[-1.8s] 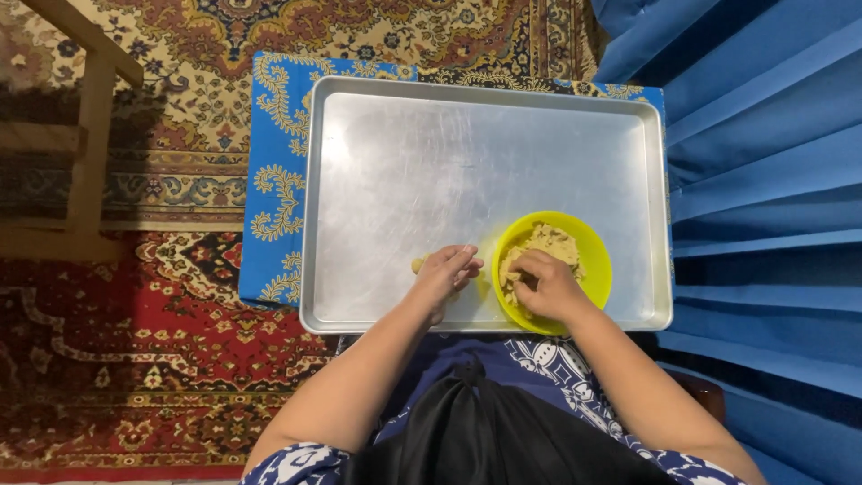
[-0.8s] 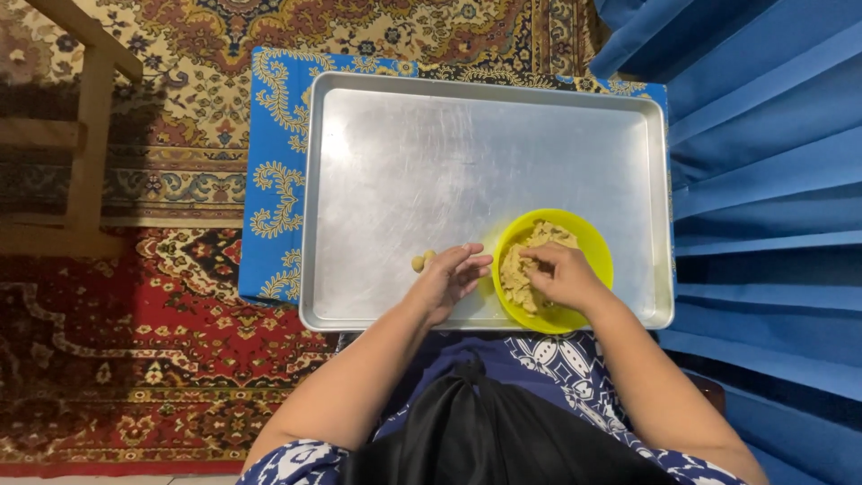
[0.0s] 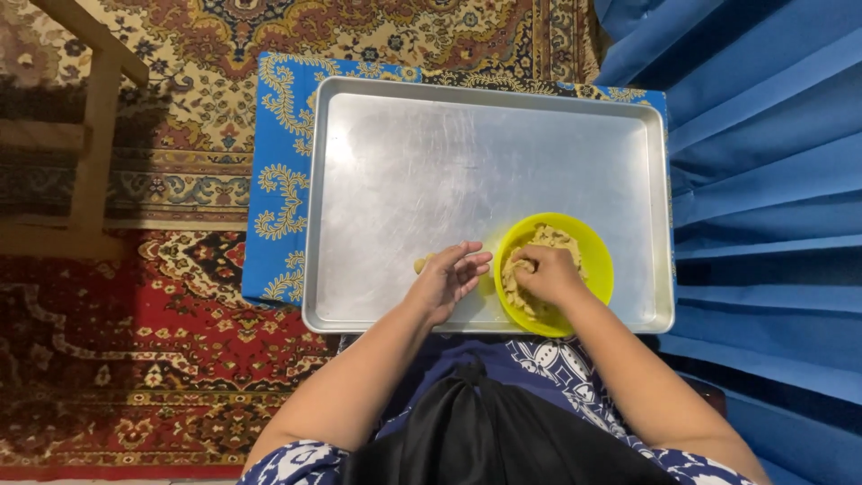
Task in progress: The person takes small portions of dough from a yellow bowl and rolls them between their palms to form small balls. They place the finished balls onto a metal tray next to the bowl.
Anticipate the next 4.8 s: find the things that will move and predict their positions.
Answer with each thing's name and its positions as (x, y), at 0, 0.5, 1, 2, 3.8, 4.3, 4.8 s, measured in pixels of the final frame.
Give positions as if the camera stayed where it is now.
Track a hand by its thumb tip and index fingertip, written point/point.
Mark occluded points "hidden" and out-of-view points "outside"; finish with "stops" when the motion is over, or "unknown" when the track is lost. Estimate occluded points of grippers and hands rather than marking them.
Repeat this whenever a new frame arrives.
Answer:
small dough ball: hidden (499, 279) (452, 288) hidden hidden hidden hidden
left hand: (466, 244)/(481, 243) (460, 241)/(483, 241) (446, 238)/(492, 242) (417, 233)/(491, 235) (485, 254)/(526, 252) (510, 271)/(559, 263) (507, 299)/(550, 253)
right hand: (519, 270)/(513, 261) (509, 280)/(496, 263) (445, 293)/(446, 287) (441, 304)/(448, 238) (486, 285)/(514, 232) (515, 320)/(546, 241) (493, 345)/(518, 265)

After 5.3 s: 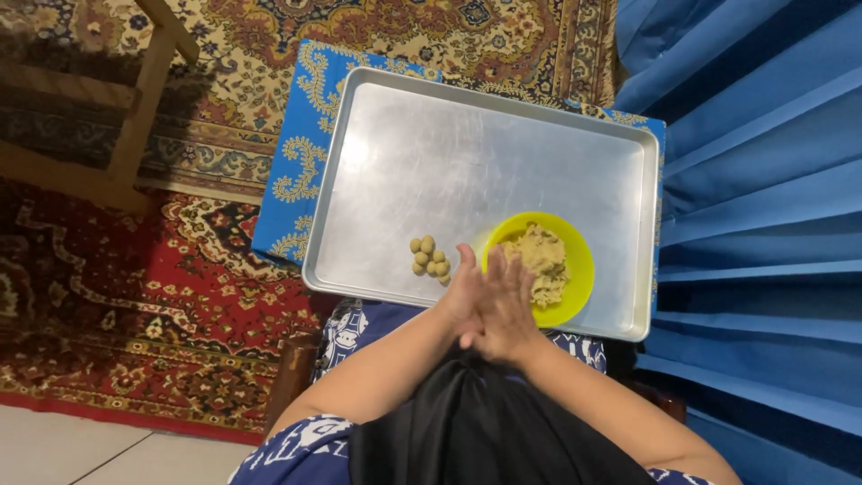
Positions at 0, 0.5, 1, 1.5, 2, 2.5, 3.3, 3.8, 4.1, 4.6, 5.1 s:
small dough ball: hidden hidden hidden hidden hidden hidden hidden (462, 282) (437, 241) stops
left hand: (461, 240)/(525, 244) (458, 241)/(534, 257) (461, 241)/(525, 261) (439, 236)/(512, 255) (444, 229)/(491, 243) (457, 239)/(524, 267) (452, 231)/(509, 242) (442, 226)/(486, 249) (415, 204)/(449, 213) (408, 200)/(430, 208) (412, 205)/(434, 217)
right hand: (459, 332)/(478, 265) (472, 309)/(500, 244) (478, 278)/(506, 226) (475, 275)/(498, 219) (458, 297)/(474, 244) (468, 290)/(486, 238) (453, 299)/(477, 235) (468, 280)/(492, 225) (503, 279)/(510, 254) (499, 277)/(503, 253) (500, 270)/(498, 266)

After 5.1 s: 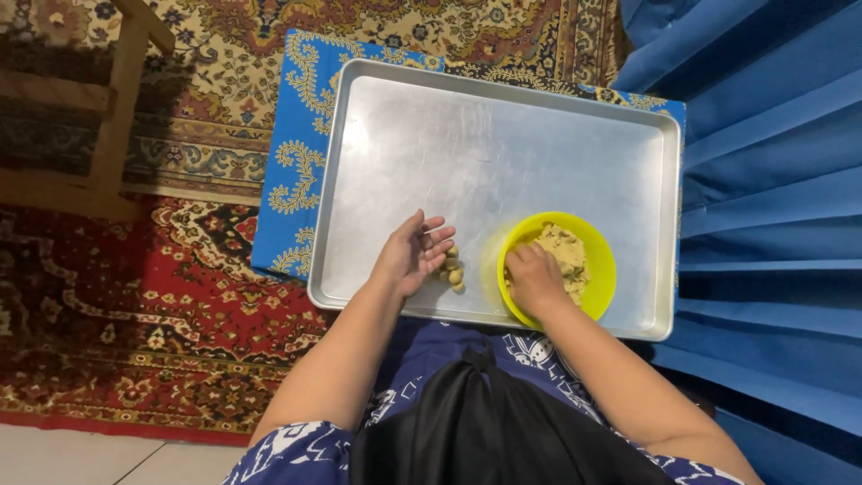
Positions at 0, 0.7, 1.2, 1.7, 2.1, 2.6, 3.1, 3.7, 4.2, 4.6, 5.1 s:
left hand: (419, 211)/(442, 221) (425, 213)/(446, 224) (428, 216)/(449, 226) (428, 216)/(449, 227) (432, 219)/(455, 228) (446, 234)/(488, 242) (456, 244)/(493, 253) (467, 246)/(484, 242) (417, 227)/(485, 234) (402, 230)/(473, 224) (412, 237)/(488, 237)
right hand: (513, 272)/(511, 267) (507, 270)/(508, 262) (538, 285)/(533, 271) (543, 266)/(538, 260) (534, 275)/(532, 264) (440, 291)/(442, 285) (459, 291)/(459, 284) (491, 274)/(486, 271) (510, 260)/(528, 250) (417, 329)/(416, 262) (436, 310)/(458, 232)

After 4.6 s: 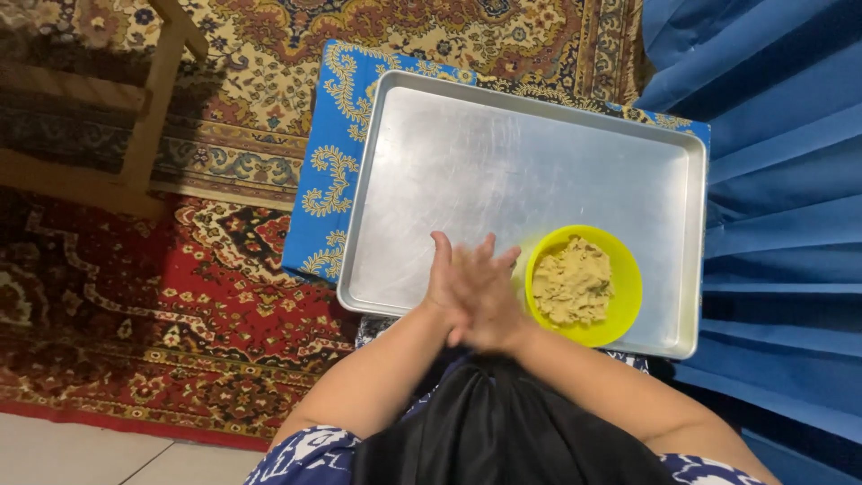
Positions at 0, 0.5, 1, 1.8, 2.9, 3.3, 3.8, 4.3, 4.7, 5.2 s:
left hand: (433, 237)/(503, 233) (444, 244)/(518, 248) (472, 241)/(524, 242) (462, 238)/(535, 256) (457, 247)/(506, 231) (452, 297)/(486, 245) (427, 322)/(449, 249) (454, 239)/(509, 255) (423, 264)/(491, 235) (461, 240)/(522, 243)
right hand: (446, 335)/(448, 268) (465, 317)/(489, 241) (476, 300)/(501, 230) (476, 280)/(505, 225) (448, 343)/(465, 268) (458, 308)/(483, 236) (458, 315)/(465, 250) (455, 336)/(470, 263) (453, 344)/(465, 272) (461, 321)/(480, 249)

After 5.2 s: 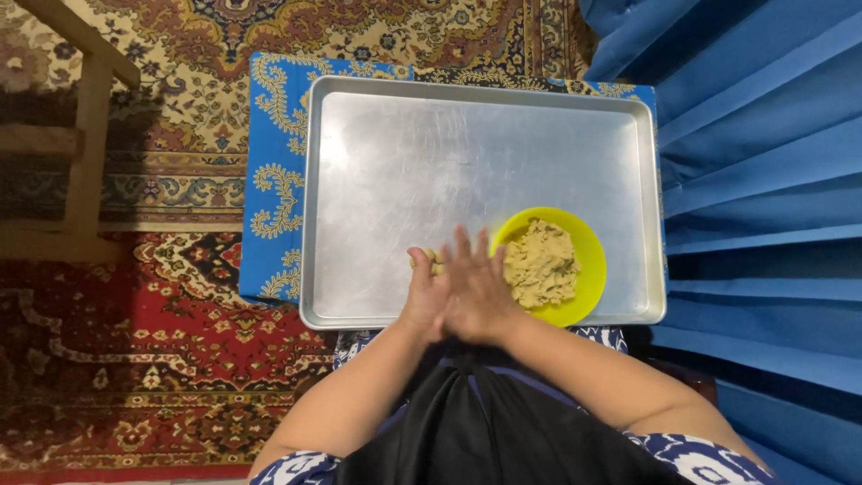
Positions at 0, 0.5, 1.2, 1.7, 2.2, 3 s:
left hand: (414, 242)/(478, 235) (405, 246)/(485, 245) (400, 268)/(460, 229) (409, 247)/(476, 240) (402, 249)/(460, 254) (390, 217)/(420, 214)
right hand: (429, 323)/(437, 247) (438, 284)/(457, 213) (423, 346)/(424, 272) (431, 316)/(441, 248) (455, 280)/(466, 224) (468, 269)/(466, 250)

